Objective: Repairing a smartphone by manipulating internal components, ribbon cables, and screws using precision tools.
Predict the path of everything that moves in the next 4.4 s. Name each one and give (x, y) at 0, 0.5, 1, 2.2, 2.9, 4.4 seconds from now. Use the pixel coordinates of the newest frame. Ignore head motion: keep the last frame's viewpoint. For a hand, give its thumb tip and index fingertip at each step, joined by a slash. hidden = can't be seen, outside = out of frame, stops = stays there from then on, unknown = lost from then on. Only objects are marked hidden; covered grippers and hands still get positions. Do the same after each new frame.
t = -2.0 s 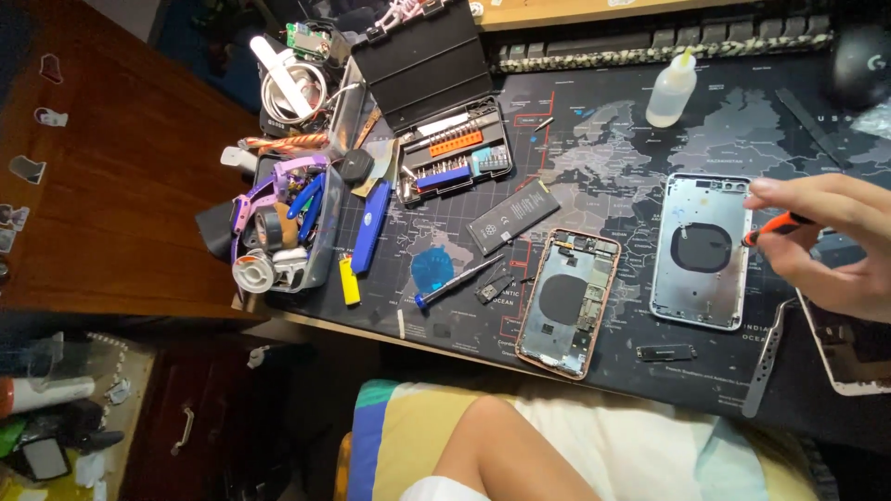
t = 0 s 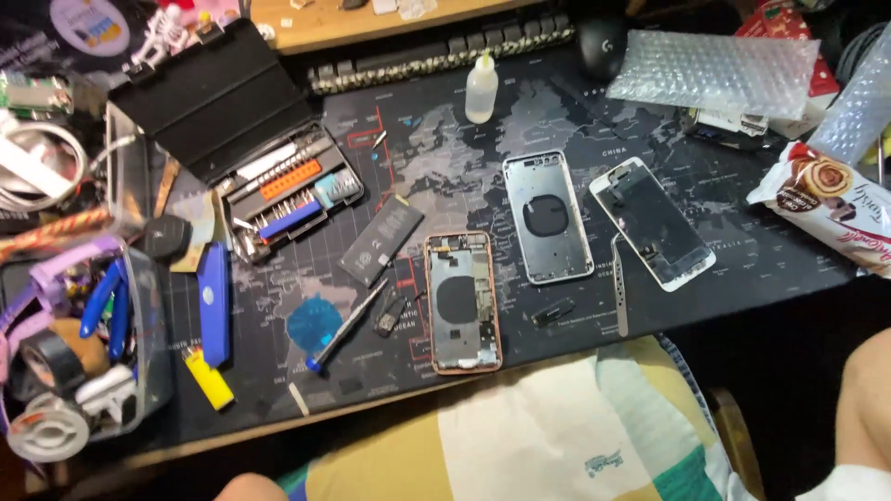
rose-gold opened phone chassis: (461, 302) (461, 302) (461, 302) (454, 274) (468, 284) (457, 273)
orange and black screwdriver: hidden hidden (658, 239) (502, 260) (564, 201) (505, 317)

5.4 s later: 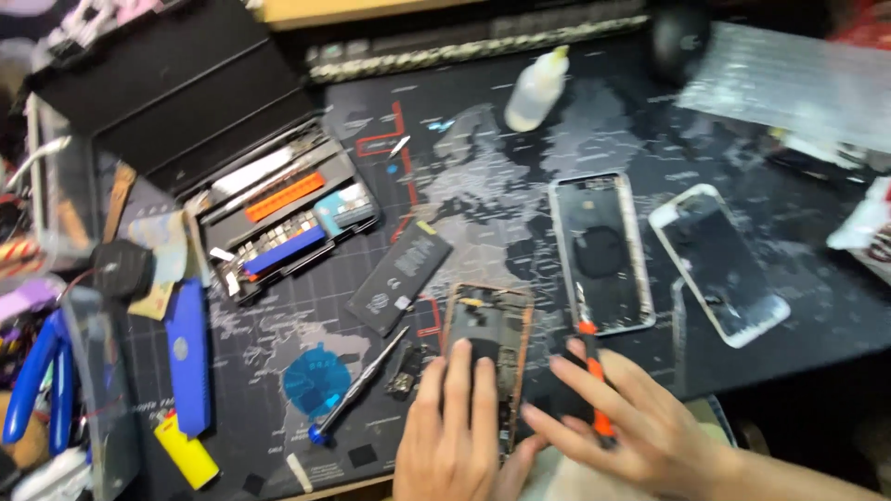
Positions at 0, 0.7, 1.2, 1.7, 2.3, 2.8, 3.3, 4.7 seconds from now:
orange and black screwdriver: (596, 379) (565, 328) stops
curved metal tweezers: (679, 334) (679, 334) (696, 419) (577, 382) (562, 404) (553, 408) (554, 387) (557, 405)
left hand: (543, 432)/(488, 364) (556, 456)/(481, 367) (559, 456)/(483, 367) (545, 452)/(483, 364) (539, 443)/(482, 364) (538, 449)/(479, 362) (550, 440)/(479, 362) (561, 434)/(483, 363)
right hand: (571, 427)/(533, 413) (711, 353)/(671, 333) (649, 405)/(644, 388) (561, 392)/(552, 376) (555, 403)/(550, 386) (572, 405)/(541, 384) (552, 388)/(542, 373) (553, 404)/(543, 386)

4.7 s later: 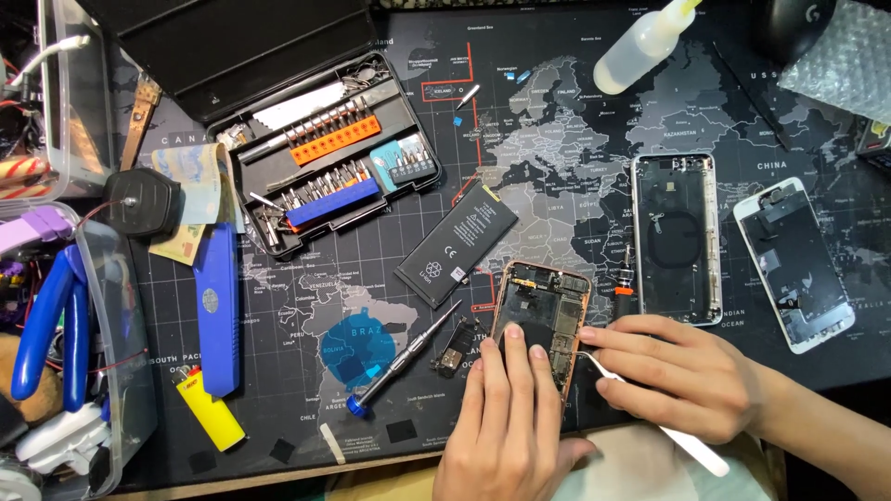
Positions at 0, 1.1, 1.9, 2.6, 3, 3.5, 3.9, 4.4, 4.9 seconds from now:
rose-gold opened phone chassis: (536, 348) (536, 350) (535, 352) (536, 358) (538, 385) stops
curved metal tweezers: (659, 417) (645, 433) (636, 441) (713, 422) (619, 229) (556, 212) (555, 204) (566, 241) (566, 241)
left hand: (621, 436)/(536, 352) (622, 447)/(551, 346) (619, 442)/(550, 346) (613, 469)/(547, 353) (447, 312)/(402, 307) (314, 76)/(330, 85) (340, 65)/(339, 83) (394, 56)/(393, 53) (679, 370)/(678, 366)
right hand: (616, 405)/(604, 384) (623, 420)/(599, 393) (611, 425)/(591, 396) (660, 414)/(659, 377) (621, 259)/(612, 197) (557, 239)/(549, 179) (532, 222)/(520, 169) (553, 205)/(538, 132) (661, 368)/(647, 338)

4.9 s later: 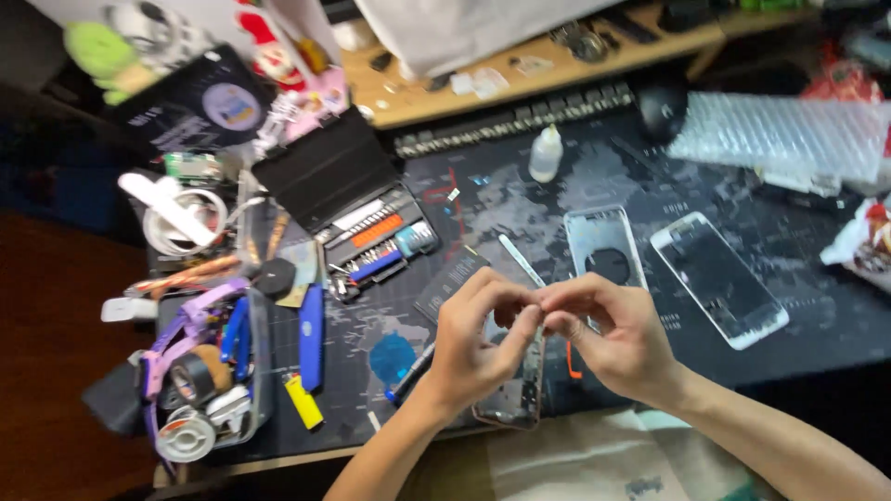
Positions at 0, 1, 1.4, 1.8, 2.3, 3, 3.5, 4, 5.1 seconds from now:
small SIM ejector pin: (540, 303) (536, 365) (534, 363) (533, 363) (535, 361) (551, 344) hidden hidden hidden
left hand: (537, 305)/(538, 304) (526, 386)/(493, 327) (525, 386)/(491, 328) (526, 388)/(492, 330) (531, 388)/(487, 326) (536, 390)/(491, 328) (539, 397)/(493, 334) (530, 399)/(485, 337) (539, 397)/(490, 338)
right hand: (551, 318)/(546, 304) (547, 373)/(545, 369) (543, 370)/(545, 366) (544, 367)/(545, 366) (547, 370)/(543, 366) (556, 348)/(555, 343) (390, 194)/(394, 186) (505, 279)/(501, 273) (567, 346)/(573, 334)

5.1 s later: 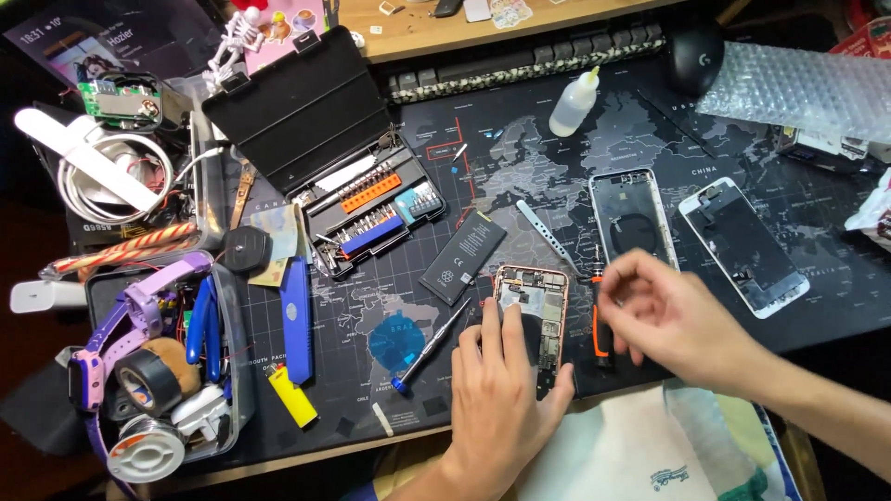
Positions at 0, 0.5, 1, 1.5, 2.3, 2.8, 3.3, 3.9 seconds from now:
small SIM card tray: (596, 280) hidden hidden hidden (496, 160) stops
left hand: (565, 367)/(513, 306) (562, 369)/(519, 310) (581, 374)/(523, 305) (575, 367)/(519, 302) (591, 409)/(540, 314) (452, 354)/(431, 342) (544, 422)/(484, 362) (519, 366)/(524, 343)
right hand: (596, 312)/(601, 299) (495, 172)/(482, 174) (419, 130)/(406, 138) (409, 125)/(393, 131) (512, 150)/(506, 149) (553, 205)/(539, 204) (581, 285)/(562, 273) (600, 285)/(576, 271)

